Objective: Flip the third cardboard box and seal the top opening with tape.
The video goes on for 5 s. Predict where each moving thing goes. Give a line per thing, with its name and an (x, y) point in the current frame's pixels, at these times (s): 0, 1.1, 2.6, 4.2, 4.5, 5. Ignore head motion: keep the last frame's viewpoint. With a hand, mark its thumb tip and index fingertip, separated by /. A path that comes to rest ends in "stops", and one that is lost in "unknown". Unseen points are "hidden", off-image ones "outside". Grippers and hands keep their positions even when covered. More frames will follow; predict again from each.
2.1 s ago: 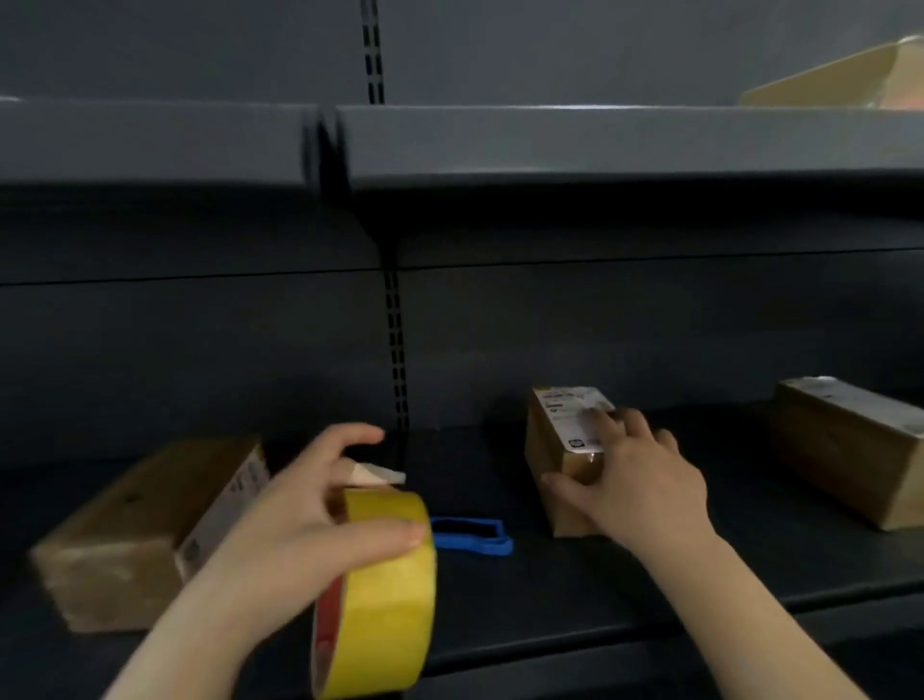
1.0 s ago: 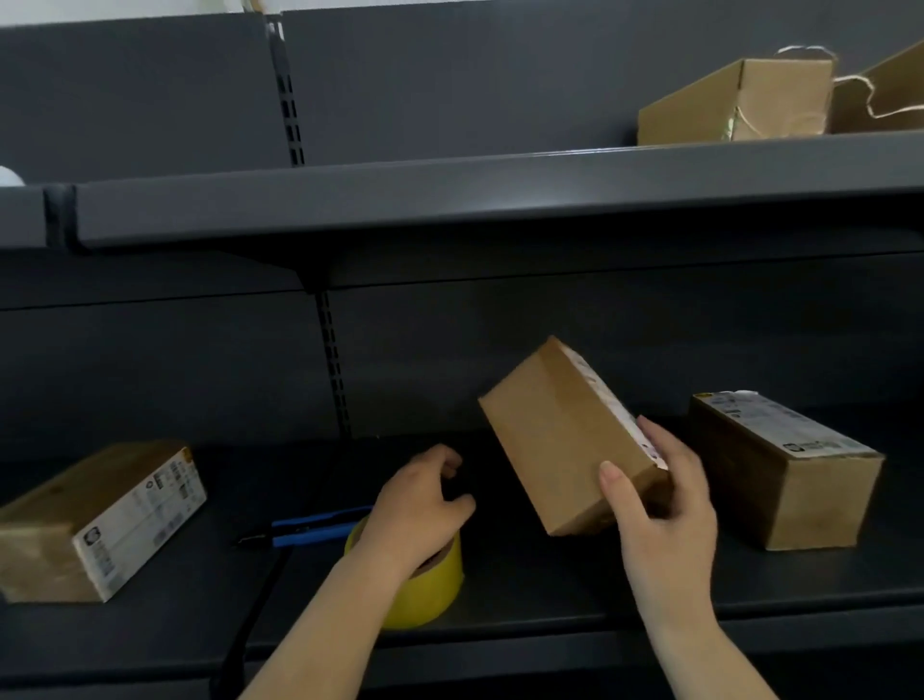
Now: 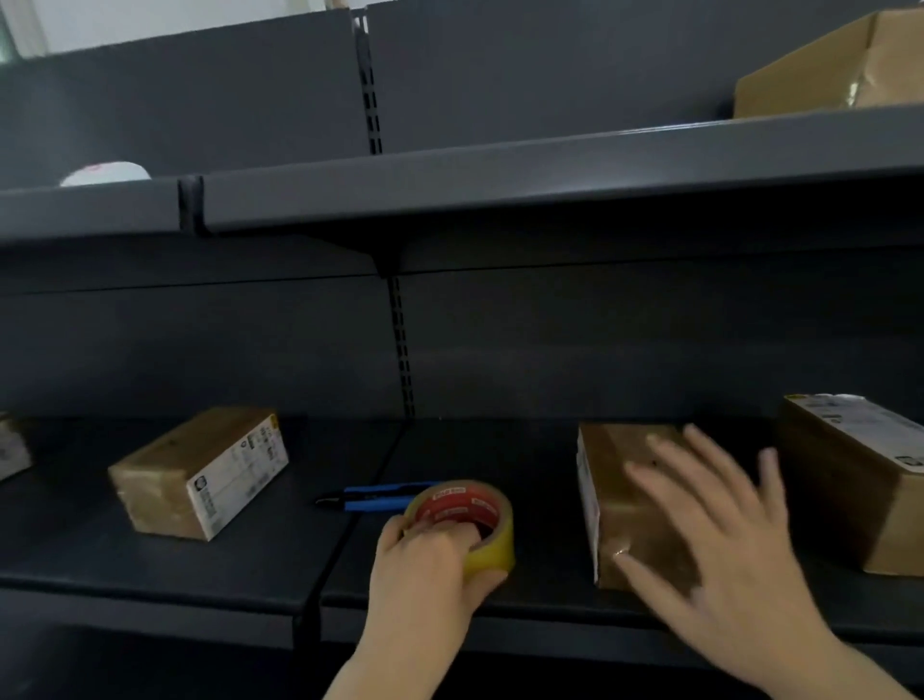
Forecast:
yellow tape roll: (459, 528) (507, 530) (500, 597) (415, 684) (459, 626) (511, 557)
small cardboard box with shipping label: (635, 502) (635, 502) (635, 502) (539, 509) (547, 460) (548, 459)
left hand: (510, 559)/(482, 556) (575, 582)/(549, 519) (564, 624)/(565, 589) (415, 661)/(461, 610) (496, 638)/(520, 571) (554, 520)/(555, 516)
right hand: (606, 552)/(612, 464) (538, 345)/(541, 358) (569, 389)/(565, 388) (544, 595)/(571, 462) (551, 530)/(586, 403) (581, 422)/(588, 395)

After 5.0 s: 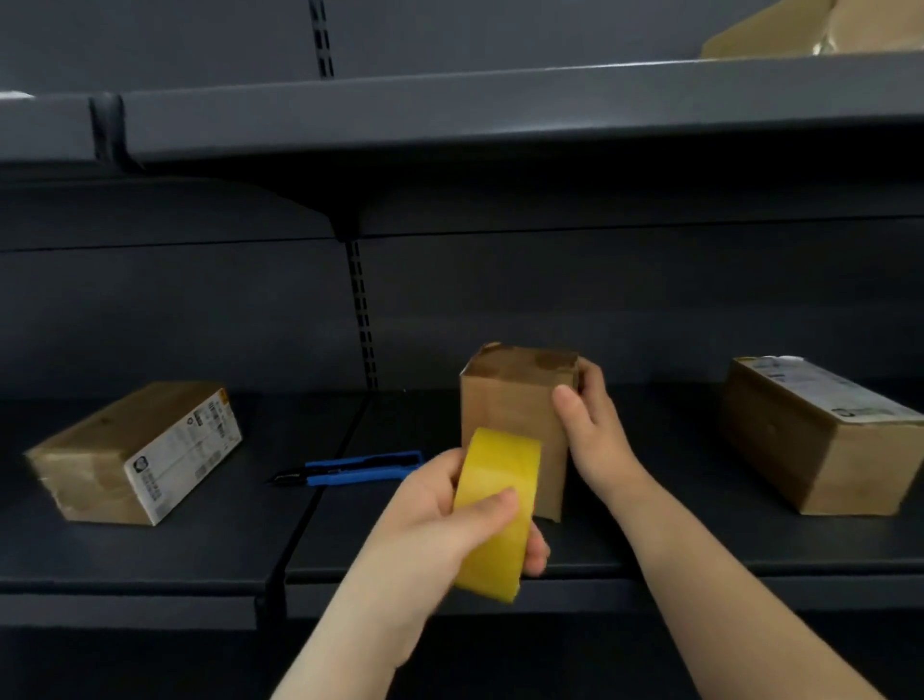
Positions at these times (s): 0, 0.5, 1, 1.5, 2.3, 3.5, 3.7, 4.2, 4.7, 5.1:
yellow tape roll: (497, 514) (505, 570) (483, 599) (456, 614) (526, 551) (496, 521) (499, 507) (511, 501) stops
small cardboard box with shipping label: (520, 423) (523, 423) (506, 461) (522, 487) (559, 399) (491, 406) stops
blue utility knife: (351, 469) (351, 469) (351, 469) (351, 469) (351, 469) (351, 469) (351, 469) (351, 469) (387, 292) (591, 404)
left hand: (533, 478)/(530, 476) (519, 513)/(532, 519) (496, 555)/(524, 560) (464, 692)/(502, 564) (548, 496)/(554, 506) (514, 478)/(483, 440) (526, 470)/(485, 418) (522, 450)/(507, 396) (528, 443)/(501, 385) (528, 450)/(498, 388)
right hand: (551, 385)/(556, 360) (553, 333)/(538, 383) (549, 420)/(542, 364) (538, 579)/(537, 458) (616, 337)/(571, 369) (468, 434)/(477, 369) (459, 394)/(480, 361) (343, 435)/(363, 406) (390, 294)/(386, 293) (622, 420)/(570, 390)

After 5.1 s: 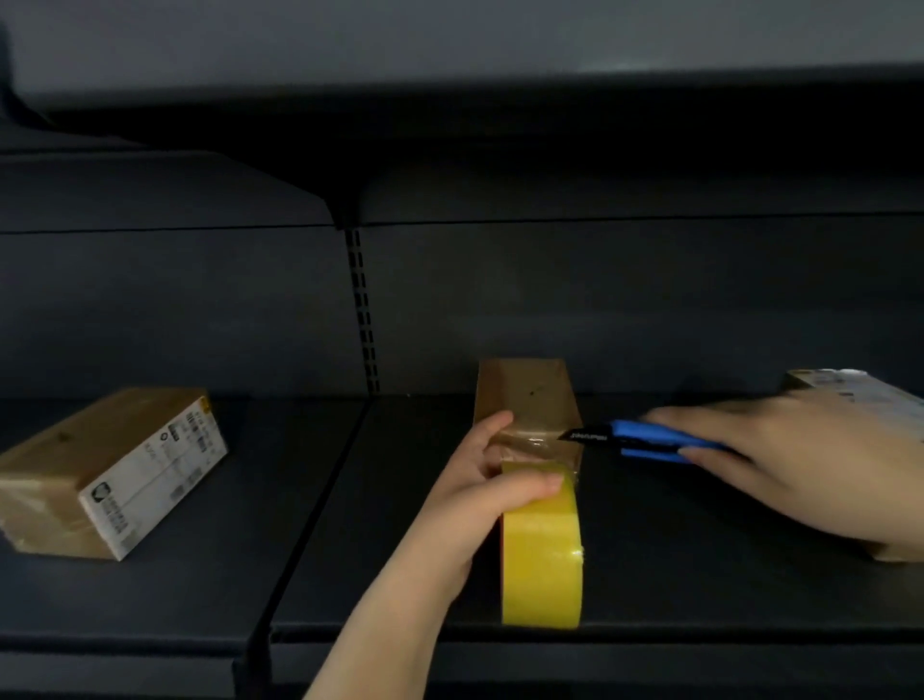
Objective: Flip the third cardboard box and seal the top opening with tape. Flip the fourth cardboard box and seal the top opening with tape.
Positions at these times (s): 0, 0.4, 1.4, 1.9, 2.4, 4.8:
yellow tape roll: (541, 546) (535, 550) (518, 551) (415, 562) (509, 513) outside
small cardboard box with shipping label: (863, 404) (863, 404) (863, 404) (863, 404) (863, 404) outside
blue utility knife: (650, 440) (612, 449) (794, 523) (794, 523) (691, 507) outside
left hand: (564, 489)/(522, 406) (565, 497)/(521, 411) (553, 502)/(499, 415) (455, 490)/(442, 410) (552, 415)/(566, 343) outside
right hand: (683, 458)/(612, 414) (616, 449)/(564, 405) (487, 441)/(477, 384) (456, 488)/(462, 391) (690, 513)/(663, 461) outside

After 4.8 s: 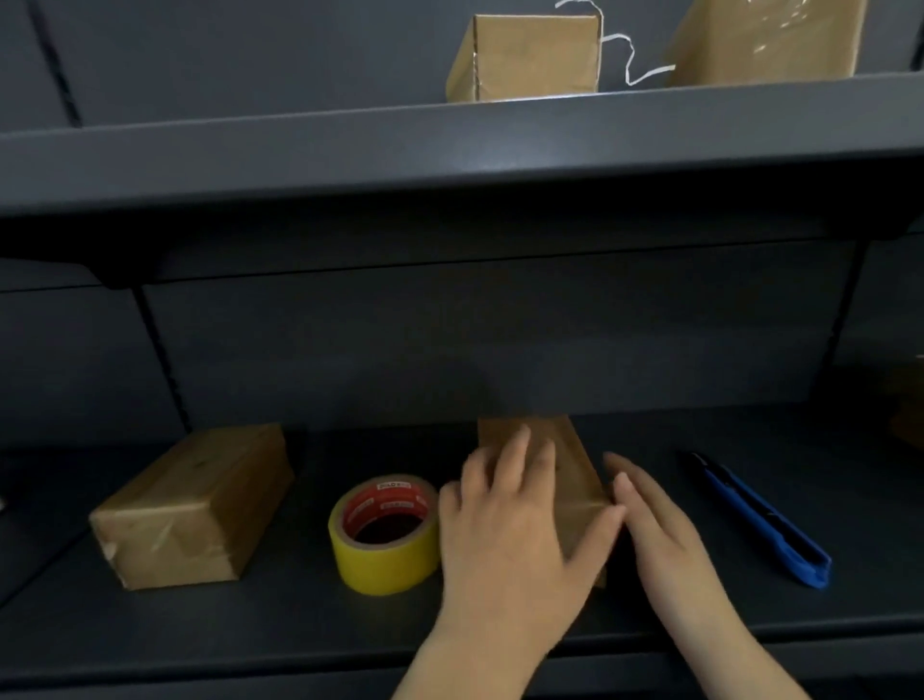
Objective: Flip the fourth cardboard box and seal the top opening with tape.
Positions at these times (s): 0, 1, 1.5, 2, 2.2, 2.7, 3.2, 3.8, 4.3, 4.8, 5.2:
yellow tape roll: (385, 534) (508, 473) (529, 481) (512, 471) (513, 475) (516, 480) (512, 474) (522, 483) (530, 504) (526, 504) (493, 504)
small cardboard box with shipping label: (546, 491) (544, 465) stops
left hand: (593, 434)/(557, 453) (543, 526)/(519, 492) (568, 554)/(535, 544) (544, 542)/(525, 539) (540, 545)/(525, 542) (522, 541)/(517, 545) (520, 535)/(515, 537) (554, 556)/(526, 554) (553, 577)/(538, 567) (529, 568)/(531, 555) (527, 580)/(507, 445)
right hand: (614, 471)/(599, 440) (537, 407)/(492, 382) (557, 390)/(523, 372) (571, 406)/(537, 382) (574, 400)/(541, 380) (563, 394)/(578, 437) (551, 400)/(567, 434) (570, 405)/(542, 401) (545, 415)/(548, 430) (564, 435)/(532, 414) (469, 482)/(467, 453)

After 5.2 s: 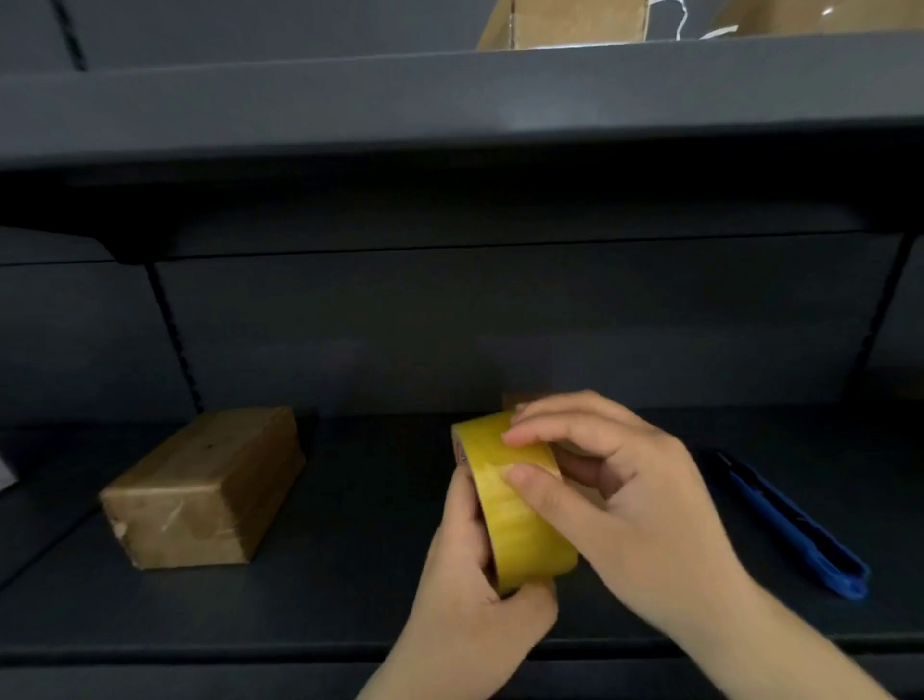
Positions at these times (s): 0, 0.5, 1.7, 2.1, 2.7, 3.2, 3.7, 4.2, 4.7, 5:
yellow tape roll: (515, 499) (510, 488) (475, 463) (468, 467) (455, 462) (474, 457) (531, 483) (549, 510) (578, 537) (586, 550)
left hand: (550, 581)/(534, 438) (612, 559)/(570, 426) (561, 511)/(522, 447) (558, 520)/(503, 442) (536, 516)/(510, 461) (542, 518)/(527, 463) (639, 550)/(612, 448) (660, 587)/(615, 468) (650, 613)/(616, 483) (641, 614)/(628, 514)
right hand: (494, 476)/(493, 446) (534, 491)/(515, 455) (517, 485)/(522, 426) (522, 479)/(524, 436) (530, 475)/(520, 485) (541, 460)/(551, 423) (548, 491)/(542, 422) (551, 512)/(561, 504) (568, 540)/(558, 493) (572, 568)/(575, 533)

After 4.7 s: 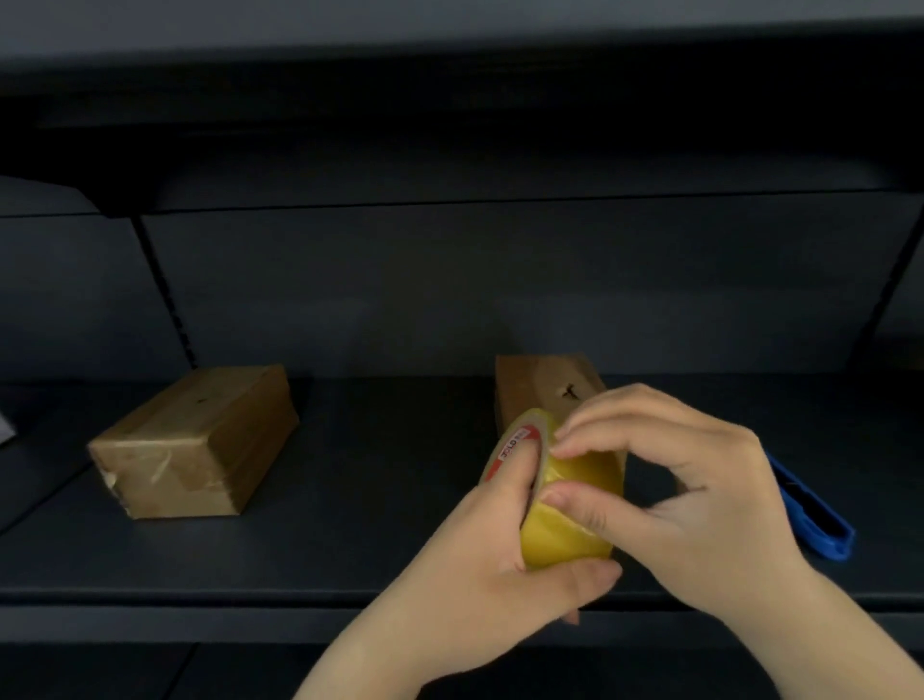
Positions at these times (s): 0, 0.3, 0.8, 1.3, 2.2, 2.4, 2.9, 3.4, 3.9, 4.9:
yellow tape roll: (556, 491) (564, 504) (569, 488) (564, 493) (550, 475) (521, 450) (517, 437) (532, 436) (511, 438) (529, 449)
left hand: (625, 565)/(600, 439) (617, 566)/(611, 470) (627, 556)/(604, 433) (620, 560)/(606, 434) (613, 550)/(602, 431) (603, 508)/(574, 409) (623, 488)/(578, 387) (616, 511)/(597, 414) (604, 515)/(577, 428) (618, 534)/(604, 435)
right hand: (544, 492)/(537, 446) (548, 521)/(554, 487) (624, 496)/(581, 419) (619, 519)/(590, 443) (597, 506)/(580, 429) (555, 473)/(543, 413) (569, 440)/(572, 429) (564, 455)/(553, 402) (557, 478)/(562, 478) (558, 455)/(555, 423)

